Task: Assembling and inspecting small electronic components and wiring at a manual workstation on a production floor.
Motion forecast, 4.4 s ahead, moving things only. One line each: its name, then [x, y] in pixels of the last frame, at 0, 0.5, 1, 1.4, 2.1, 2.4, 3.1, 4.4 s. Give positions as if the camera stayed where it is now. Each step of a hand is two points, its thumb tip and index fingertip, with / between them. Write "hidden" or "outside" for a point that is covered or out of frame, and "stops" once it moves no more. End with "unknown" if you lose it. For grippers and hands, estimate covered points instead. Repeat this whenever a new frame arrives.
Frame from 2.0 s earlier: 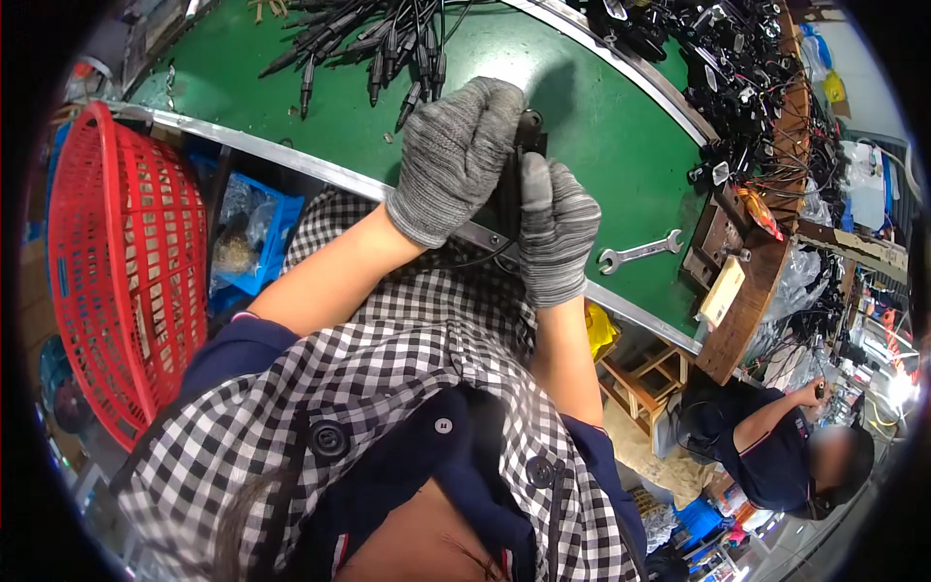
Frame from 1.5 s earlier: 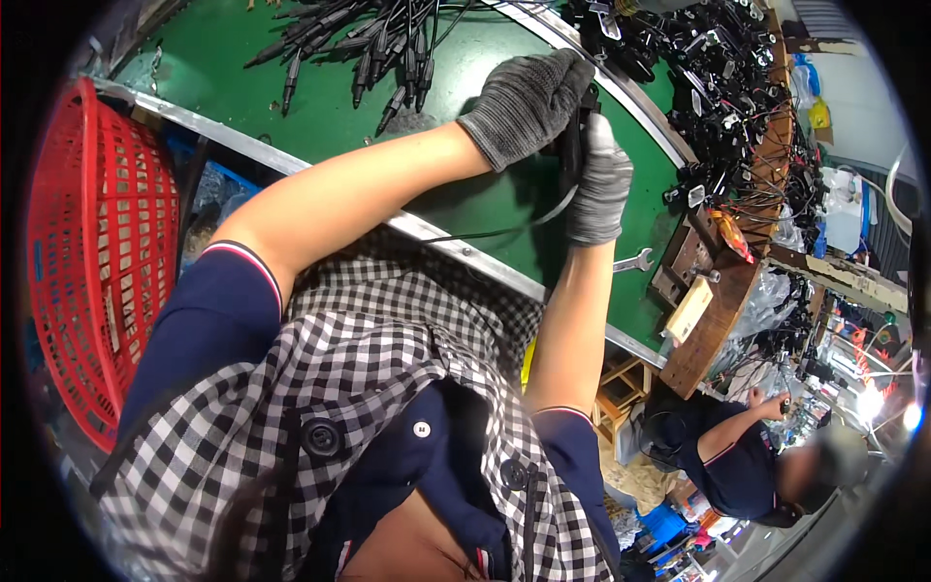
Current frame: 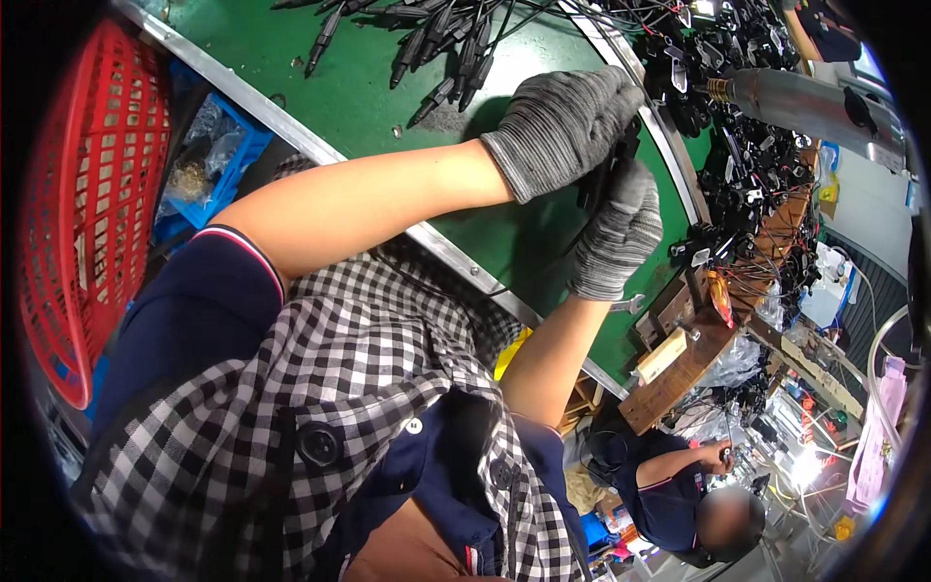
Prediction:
black sensor cable: [521, 279] [516, 269] [513, 261] [513, 295] [516, 265] [522, 273] [528, 270] [521, 255]
left hand: [613, 115]/[623, 92] [621, 113]/[624, 96] [617, 113]/[620, 95] [614, 127]/[627, 101] [610, 119]/[626, 93] [609, 117]/[628, 90] [613, 117]/[623, 94] [625, 100]/[614, 89]
right hand: [638, 171]/[609, 156] [612, 160]/[602, 166] [620, 153]/[599, 152] [601, 161]/[610, 148] [623, 170]/[600, 175] [636, 170]/[592, 184] [635, 156]/[603, 158] [604, 165]/[600, 158]

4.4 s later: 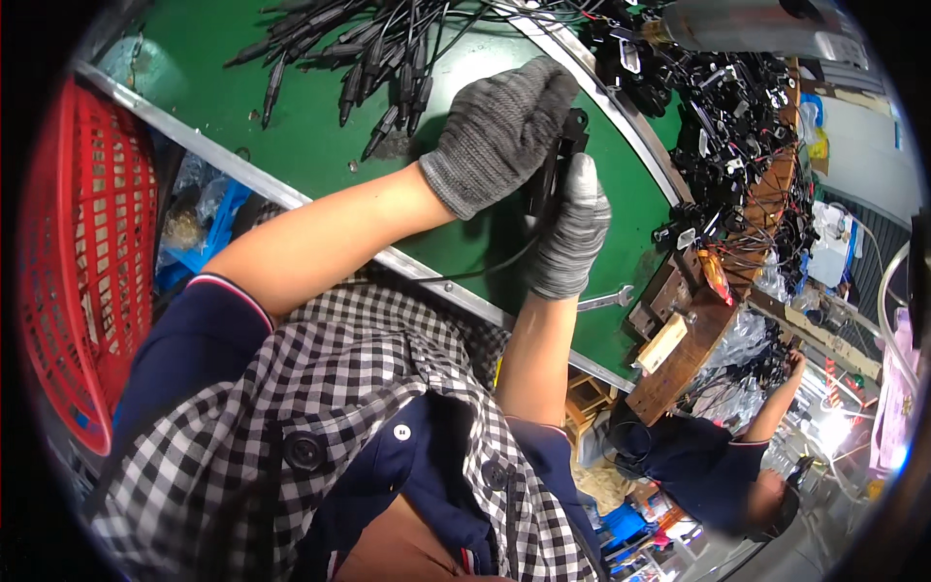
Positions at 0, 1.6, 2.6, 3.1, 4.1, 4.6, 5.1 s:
black brake lever assembly: hidden hidden [573, 147] [566, 186] [541, 66] [558, 106] [545, 118]
black sensor cable: hidden hidden hidden hidden [642, 194] [559, 231] [599, 159]
left hand: [569, 96]/[561, 86] [538, 127]/[545, 116] [598, 141]/[595, 150] [547, 236]/[604, 220] [503, 4]/[562, 27] [545, 48]/[568, 60] [557, 70]/[567, 84]
right hand: [562, 166]/[560, 158] [704, 183]/[715, 181] [596, 153]/[599, 138] [492, 61]/[501, 35] [554, 212]/[575, 204] [601, 194]/[601, 188] [528, 163]/[542, 172]

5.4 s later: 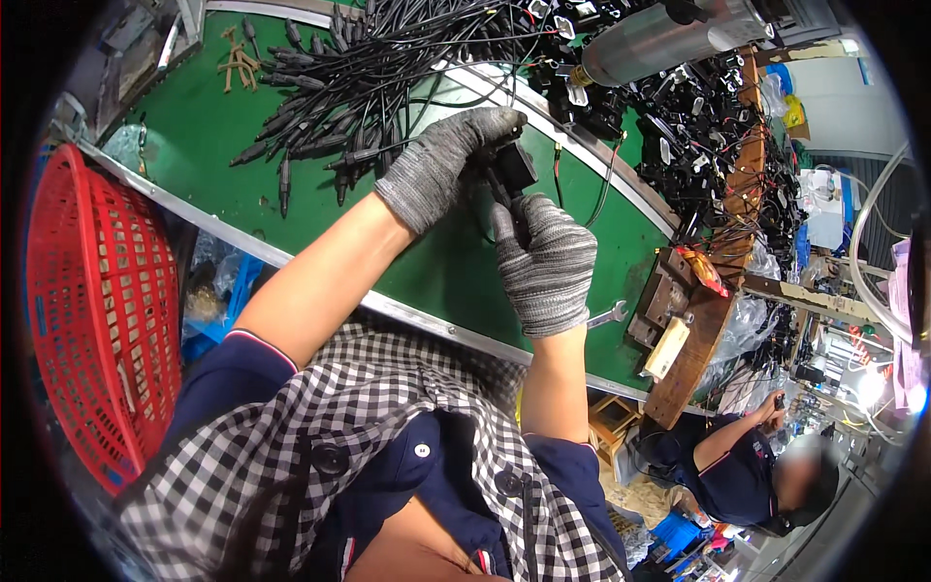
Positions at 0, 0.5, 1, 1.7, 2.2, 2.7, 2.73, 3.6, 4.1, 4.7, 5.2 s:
black brake lever assembly: [506, 166] [504, 199] [514, 212] [512, 217] [504, 244] [486, 205] [483, 204] [488, 166] [477, 163] [463, 161] [500, 187]
black sensor cable: [559, 192] [563, 199] [533, 298] [548, 306] [553, 303] [514, 290] [511, 289] [460, 272] [459, 236] hidden hidden
left hand: [510, 117]/[519, 128] [533, 167]/[525, 160] [514, 179]/[533, 163] [507, 185]/[521, 167] [524, 193]/[530, 210] [483, 200]/[507, 190] [478, 209]/[505, 190] [459, 144]/[476, 129] [477, 141]/[489, 112] [475, 116]/[484, 108] [495, 232]/[533, 146]
right hand: [503, 209]/[520, 220] [517, 218]/[528, 223] [527, 224]/[537, 243] [522, 222]/[524, 254] [542, 240]/[538, 213] [536, 239]/[535, 208] [535, 236]/[534, 205] [536, 193]/[534, 188] [498, 188]/[501, 195] [488, 185]/[486, 197] [497, 211]/[505, 203]

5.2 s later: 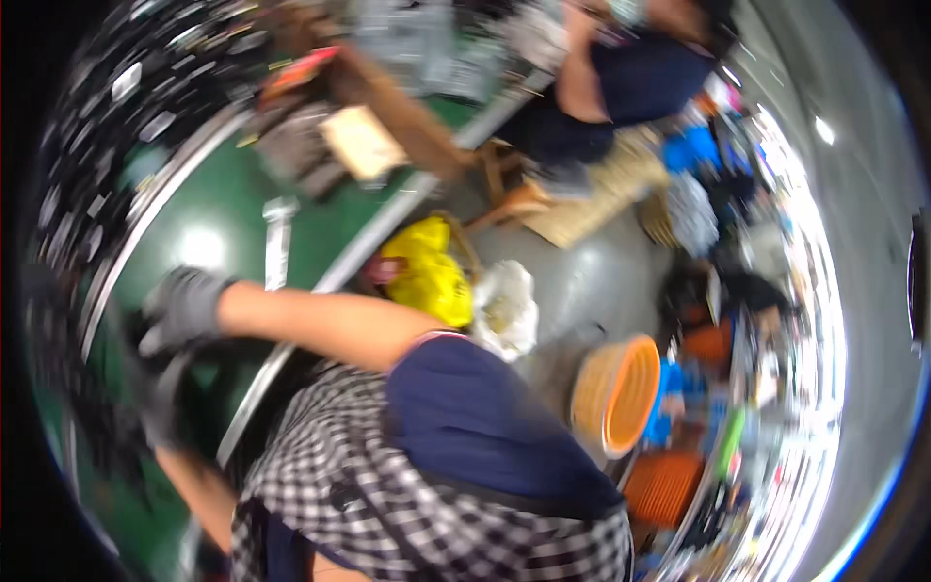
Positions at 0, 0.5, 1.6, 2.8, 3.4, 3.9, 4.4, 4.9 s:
black brake lever assembly: [143, 342] [143, 327] [149, 350] [157, 341] [157, 351] [141, 315] [152, 296] [129, 320]
black sensor cable: hidden [210, 338] [234, 368] [227, 350] [179, 342] [105, 208] [125, 187] [118, 259]
left hand: [176, 350]/[119, 303] [143, 330]/[121, 310] [112, 349]/[118, 330] [117, 342]/[120, 326] [137, 314]/[161, 318] [121, 339]/[152, 310] [144, 320]/[145, 291] [116, 347]/[119, 294]
right hand: [153, 356]/[165, 326] [205, 352]/[217, 310] [160, 331]/[177, 344] [149, 319]/[171, 341] [151, 338]/[126, 335] [150, 279]/[159, 279] [159, 282]/[172, 285] [151, 290]/[143, 279]

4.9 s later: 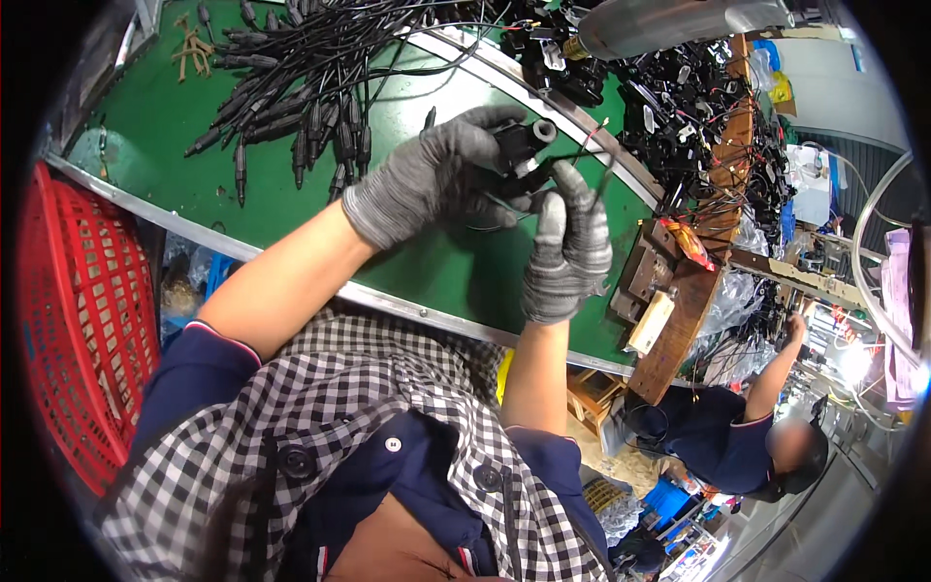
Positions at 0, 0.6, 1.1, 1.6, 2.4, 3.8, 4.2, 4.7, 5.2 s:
black brake lever assembly: [516, 157] [501, 169] [476, 223] [471, 255] [475, 252] [488, 252] [484, 252] [490, 250] [469, 182]
black sensor cable: [599, 157] [565, 267] [489, 246] [481, 312] [458, 342] [486, 347] [518, 342] [539, 339] hidden
left hand: [504, 152]/[521, 118] [522, 177]/[529, 118] [493, 190]/[500, 163] [492, 201]/[501, 180] [479, 194]/[496, 171] [499, 196]/[508, 166] [486, 204]/[494, 161] [489, 188]/[499, 164] [479, 157]/[496, 132]
right hand: [556, 193]/[559, 173] [591, 293]/[582, 281] [486, 236]/[487, 239] [496, 249]/[459, 263] [500, 238]/[468, 251] [521, 224]/[482, 242] [503, 222]/[475, 230] [514, 227]/[479, 240] [456, 220]/[454, 211]

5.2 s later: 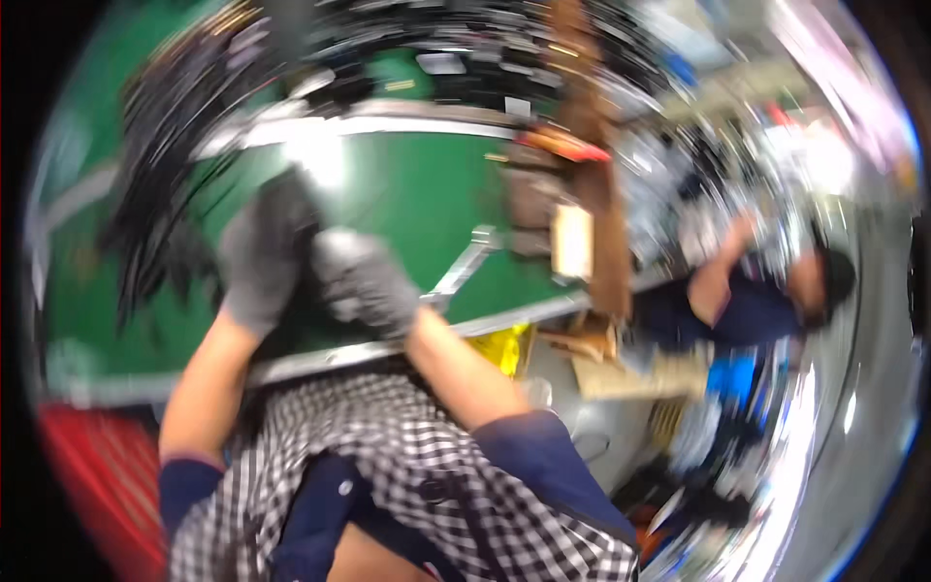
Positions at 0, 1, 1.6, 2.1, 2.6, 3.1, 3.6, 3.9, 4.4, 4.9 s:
black brake lever assembly: [301, 233] hidden hidden [262, 169] [273, 199] [316, 232] [316, 220] [343, 221] [335, 222] [330, 219]
black sensor cable: hidden hidden hidden hidden hidden [320, 339] [323, 331] [357, 323] [353, 338] [357, 331]
left hand: [288, 210]/[288, 180] [261, 132]/[278, 112] [250, 137]/[270, 123] [252, 157]/[255, 122] [261, 180]/[262, 146] [285, 179]/[293, 152] [290, 176]/[304, 192] [332, 213]/[334, 192] [311, 221]/[323, 176] [312, 214]/[318, 167]
right hand: [316, 269]/[314, 261] [298, 220]/[319, 234] [297, 198]/[307, 215] [284, 210]/[296, 230] [293, 240]/[291, 218] [325, 228]/[316, 247] [322, 217]/[354, 231] [350, 208]/[375, 221] [350, 222]/[364, 246] [348, 210]/[356, 237]

